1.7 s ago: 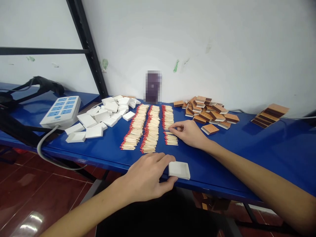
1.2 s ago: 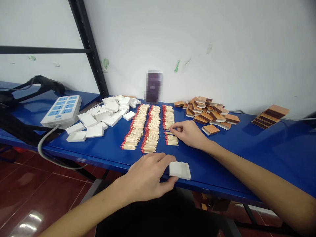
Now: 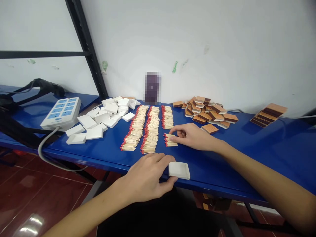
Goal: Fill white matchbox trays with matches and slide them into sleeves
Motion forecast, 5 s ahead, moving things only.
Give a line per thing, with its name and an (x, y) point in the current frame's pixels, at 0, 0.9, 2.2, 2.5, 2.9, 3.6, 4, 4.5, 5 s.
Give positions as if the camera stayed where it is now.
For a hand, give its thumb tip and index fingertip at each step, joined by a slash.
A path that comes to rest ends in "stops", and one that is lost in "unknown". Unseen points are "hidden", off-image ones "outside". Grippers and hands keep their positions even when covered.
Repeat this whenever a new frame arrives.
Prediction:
white matchbox tray: (179, 170) (178, 170) (176, 165) (176, 165) (175, 163) (177, 166) (176, 163) stops
bunch of red-tipped matches: (171, 140) (170, 140) (174, 139) (180, 133) (179, 145) (176, 168) (175, 163) stops
left hand: (174, 177)/(175, 165) (174, 177)/(175, 165) (171, 173)/(173, 161) (171, 172)/(173, 161) (170, 171)/(171, 161) (175, 172)/(172, 163) (176, 175)/(175, 164) (175, 176)/(175, 163) (173, 173)/(171, 160)
right hand: (169, 138)/(170, 138) (169, 141)/(169, 140) (177, 140)/(175, 140) (180, 136)/(179, 136) (180, 149)/(178, 149) (181, 164)/(182, 166) (176, 140)/(179, 136) (174, 144)/(172, 143) (176, 138)/(173, 139)

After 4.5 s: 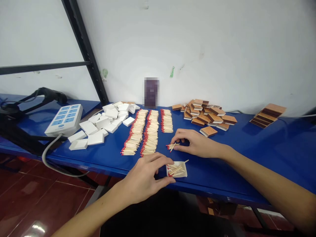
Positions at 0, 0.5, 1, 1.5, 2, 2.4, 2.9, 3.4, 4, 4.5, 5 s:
white matchbox tray: (177, 169) (175, 168) (176, 167) (173, 164) (173, 163) (173, 164) (172, 165) (172, 165) (173, 165) (174, 167) (172, 163)
bunch of red-tipped matches: (176, 170) (175, 169) (175, 168) (173, 166) (173, 165) (173, 165) (172, 166) (172, 166) (173, 166) (174, 167) (172, 164)
small bunch of red-tipped matches: (172, 146) (173, 142) (174, 141) (174, 140) (174, 138) (175, 146) (175, 157) (174, 162) hidden hidden hidden
left hand: (174, 180)/(174, 167) (172, 177)/(171, 165) (174, 178)/(174, 167) (167, 172)/(173, 166) (168, 171)/(170, 166) (166, 172)/(175, 170) (169, 172)/(167, 169) (172, 171)/(173, 161) (170, 174)/(183, 164) (161, 171)/(184, 167) (170, 171)/(177, 158)
right hand: (173, 148)/(171, 147) (175, 142)/(172, 143) (176, 142)/(176, 143) (176, 139)/(174, 141) (177, 138)/(176, 139) (176, 146)/(175, 150) (176, 161)/(176, 163) (177, 164)/(175, 161) (192, 165)/(193, 168) (184, 149)/(191, 153) (188, 153)/(189, 153)

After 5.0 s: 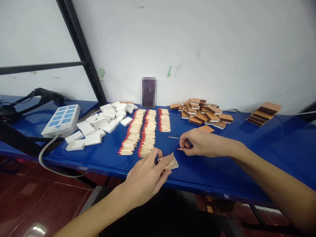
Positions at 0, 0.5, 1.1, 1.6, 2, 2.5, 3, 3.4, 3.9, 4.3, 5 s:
white matchbox tray: (169, 162) (168, 164) (170, 163) (167, 161) (166, 158) (165, 159) (165, 160) (168, 165) (171, 167) stops
single red-tipped match: (173, 138) (173, 138) (173, 138) (173, 138) (172, 137) (172, 138) (174, 147) (168, 163) hidden hidden hidden
left hand: (167, 170)/(174, 157) (168, 171)/(168, 161) (169, 171)/(168, 166) (167, 169)/(170, 159) (162, 165)/(169, 159) (162, 165)/(171, 157) (162, 167)/(168, 157) (169, 172)/(168, 159) (172, 176)/(169, 160) (171, 176)/(169, 162) (172, 177)/(169, 163)
right hand: (185, 151)/(186, 152) (176, 167)/(176, 167) (175, 162)/(175, 163) (173, 150)/(173, 151) (176, 140)/(177, 143) (175, 136)/(177, 140) (176, 147)/(180, 149) (172, 169)/(174, 168) (172, 171)/(179, 173) (173, 169)/(181, 171) (174, 171)/(180, 170)

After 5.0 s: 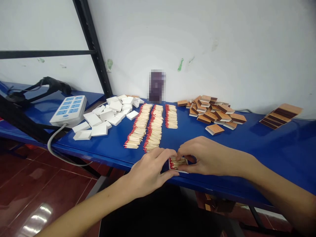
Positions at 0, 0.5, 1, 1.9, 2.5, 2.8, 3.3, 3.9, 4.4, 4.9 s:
left hand: (178, 174)/(176, 159) (178, 174)/(177, 160) (178, 173)/(177, 165) stops
right hand: (181, 168)/(186, 167) (177, 167)/(183, 164) (179, 165)/(186, 165) (173, 128)/(173, 131) (174, 128)/(173, 130) (174, 129)/(174, 131) (175, 127)/(174, 129) (173, 126)/(172, 129) (171, 126)/(172, 128) (174, 129)/(174, 133)

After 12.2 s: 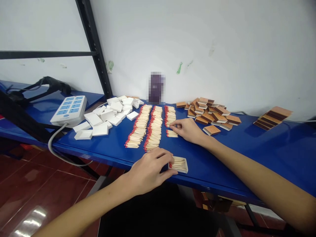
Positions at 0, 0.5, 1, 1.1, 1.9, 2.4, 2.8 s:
right hand: (171, 127)/(170, 129) (172, 128)/(172, 131) (170, 126)/(169, 129) (170, 127)/(168, 128) (170, 128)/(168, 129) (172, 129)/(170, 131) (171, 133)/(171, 135)

